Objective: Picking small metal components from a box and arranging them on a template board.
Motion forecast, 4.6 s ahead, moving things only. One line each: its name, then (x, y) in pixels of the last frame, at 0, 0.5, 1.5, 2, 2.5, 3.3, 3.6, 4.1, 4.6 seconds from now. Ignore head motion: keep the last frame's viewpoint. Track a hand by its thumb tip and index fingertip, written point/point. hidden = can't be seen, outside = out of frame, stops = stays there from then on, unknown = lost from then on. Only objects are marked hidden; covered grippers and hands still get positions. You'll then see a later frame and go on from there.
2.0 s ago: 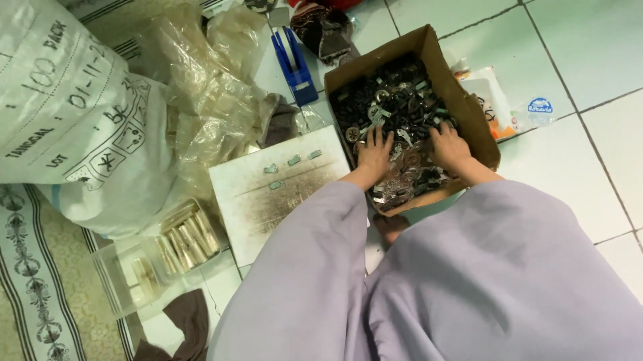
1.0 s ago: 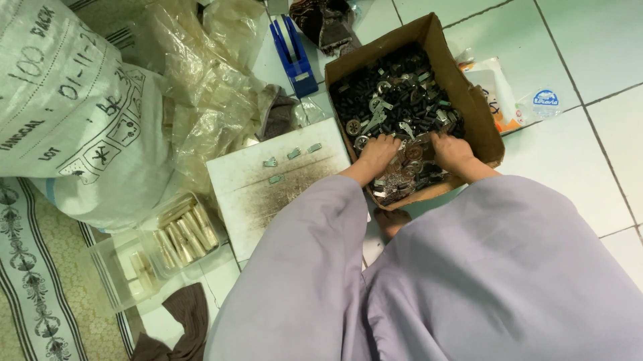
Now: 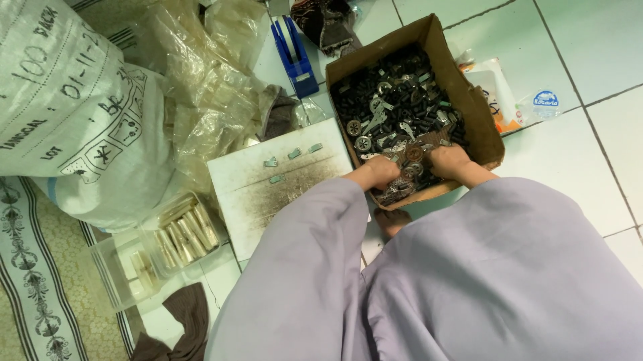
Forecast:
small silver metal plate: hidden hidden hidden (400, 134) (333, 147) (279, 163) (294, 156) (293, 159) (287, 154)
left hand: (385, 185)/(388, 180) (401, 157)/(404, 149) (403, 138)/(401, 136) (401, 137)/(394, 133) (329, 152)/(329, 149) (278, 171)/(277, 161) (272, 171)/(269, 159) (267, 172)/(262, 161) (281, 163)/(282, 153)
right hand: (431, 169)/(434, 163) (424, 154)/(424, 144) (405, 144)/(409, 140) (400, 128)/(403, 130) (335, 149)/(335, 143) (286, 163)/(282, 159) (303, 154)/(298, 149) (299, 162)/(298, 153) (290, 157)/(292, 153)

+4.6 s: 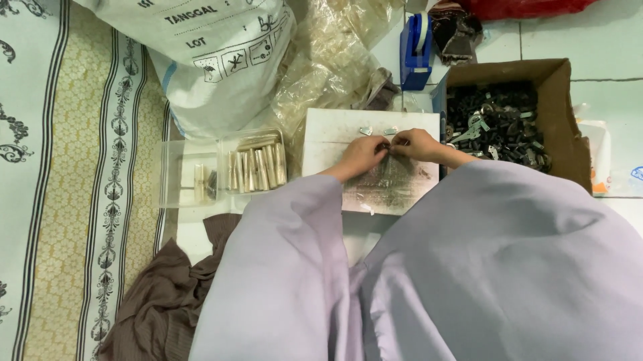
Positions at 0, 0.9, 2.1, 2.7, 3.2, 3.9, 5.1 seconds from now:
small silver metal plate: (389, 146) (389, 141) (393, 151) (421, 149) (390, 168) stops
left hand: (384, 152)/(387, 143) (387, 145)/(387, 139) (369, 160)/(374, 152) (420, 151)/(419, 145) (481, 192)/(487, 187) (465, 193)/(475, 186) (490, 180)/(487, 177)
right hand: (391, 150)/(391, 147) (393, 143)/(391, 142) (397, 160)/(398, 148) (427, 153)/(426, 142) (507, 183)/(508, 174) (494, 219)/(503, 207) (491, 184)/(491, 182)

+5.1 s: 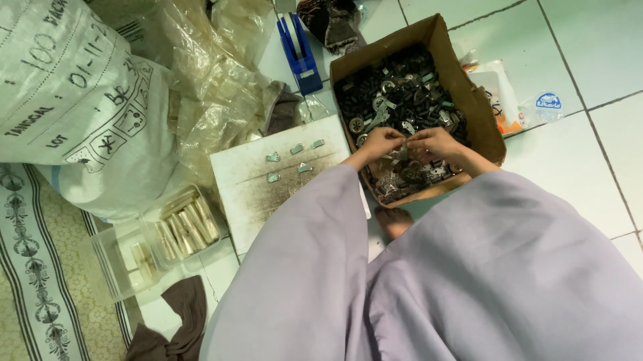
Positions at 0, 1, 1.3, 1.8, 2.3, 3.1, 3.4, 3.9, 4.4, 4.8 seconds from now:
small silver metal plate: hidden hidden hidden (335, 127) (325, 153) (325, 147) (326, 152) (327, 161) stops
left hand: (406, 140)/(404, 137) (408, 145)/(409, 141) (376, 134)/(376, 129) (331, 138)/(326, 126) (304, 167)/(300, 154) (305, 169)/(303, 156) (341, 166)/(342, 151) (397, 176)/(400, 165) (392, 178)/(389, 174) (390, 176)/(388, 176)
right hand: (404, 145)/(407, 141) (413, 144)/(414, 137) (387, 111)/(389, 107) (330, 136)/(330, 125) (323, 154)/(325, 150) (329, 153)/(322, 145) (344, 131)/(343, 119) (427, 168)/(426, 152) (416, 172)/(420, 154) (406, 156)/(410, 146)

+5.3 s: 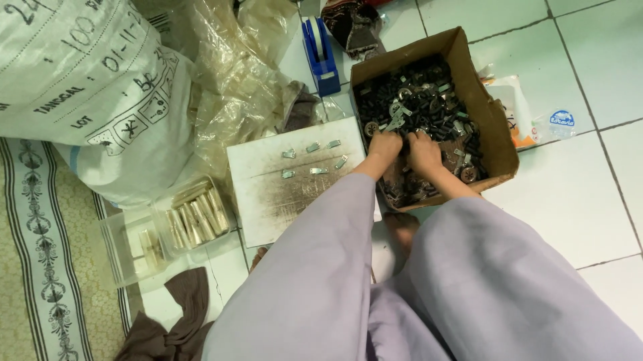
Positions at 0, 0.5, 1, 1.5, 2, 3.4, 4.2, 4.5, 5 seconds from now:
small silver metal plate: hidden hidden (409, 127) (391, 109) (329, 140) (345, 181) (339, 187) stops
left hand: (392, 143)/(393, 144) (393, 147)/(393, 147) (402, 131)/(402, 126) (394, 119)/(389, 117) (321, 144)/(324, 144) (336, 192)/(332, 184) (307, 184)/(302, 176) (310, 186)/(299, 174) (400, 172)/(400, 156)
right hand: (414, 152)/(409, 138) (409, 147)/(407, 143) (415, 120)/(415, 120) (394, 103)/(394, 102) (326, 145)/(325, 138) (351, 174)/(349, 167) (329, 170)/(325, 166) (339, 173)/(335, 161) (414, 165)/(415, 153)

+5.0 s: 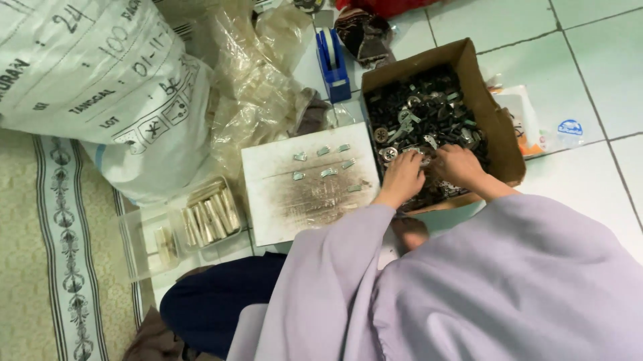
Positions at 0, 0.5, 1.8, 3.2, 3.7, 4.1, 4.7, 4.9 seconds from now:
small silver metal plate: hidden hidden hidden (411, 162) (357, 177) (350, 192) (352, 201) (347, 207)
small bunch of metal clips: hidden hidden hidden (415, 157) (364, 173) (359, 187) (363, 187) (365, 187)
left hand: (422, 173)/(423, 158) (412, 160)/(412, 145) (413, 158)/(413, 149) (409, 164)/(407, 153) (360, 180)/(353, 165) (354, 193)/(351, 180) (353, 199)/(352, 193) (346, 200)/(349, 198)
right hand: (436, 167)/(437, 155) (423, 155)/(427, 143) (423, 156)/(420, 147) (416, 160)/(413, 160) (363, 177)/(361, 171) (360, 188)/(353, 188) (367, 185)/(362, 192) (367, 186)/(362, 192)

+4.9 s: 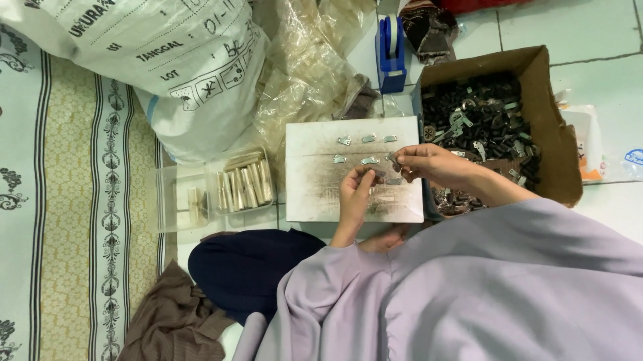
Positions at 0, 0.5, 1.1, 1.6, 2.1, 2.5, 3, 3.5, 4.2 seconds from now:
small silver metal plate: (375, 173) (381, 177) (343, 182) (344, 180) (339, 175) stops
small bunch of metal clips: (395, 160) (393, 168) (392, 170) (396, 175) (385, 178) (379, 180) (385, 185) (389, 173) (381, 183)
small silver metal clip: hidden hidden hidden hidden hidden hidden (377, 181) (345, 178) (374, 183)
left hand: (373, 171)/(376, 170) (384, 181)/(373, 176) (348, 186)/(342, 179) (356, 183)/(345, 170) (382, 179)/(380, 165) (378, 183)/(375, 170) (379, 187)/(374, 170) (353, 176)/(350, 168) (375, 188)/(372, 176)
right hand: (398, 160)/(391, 166) (397, 166)/(389, 169) (397, 170)/(390, 176) (401, 176)/(396, 178) (391, 177)/(382, 179) (385, 191)/(380, 177) (398, 184)/(387, 183) (396, 177)/(389, 176) (385, 179)/(378, 184)

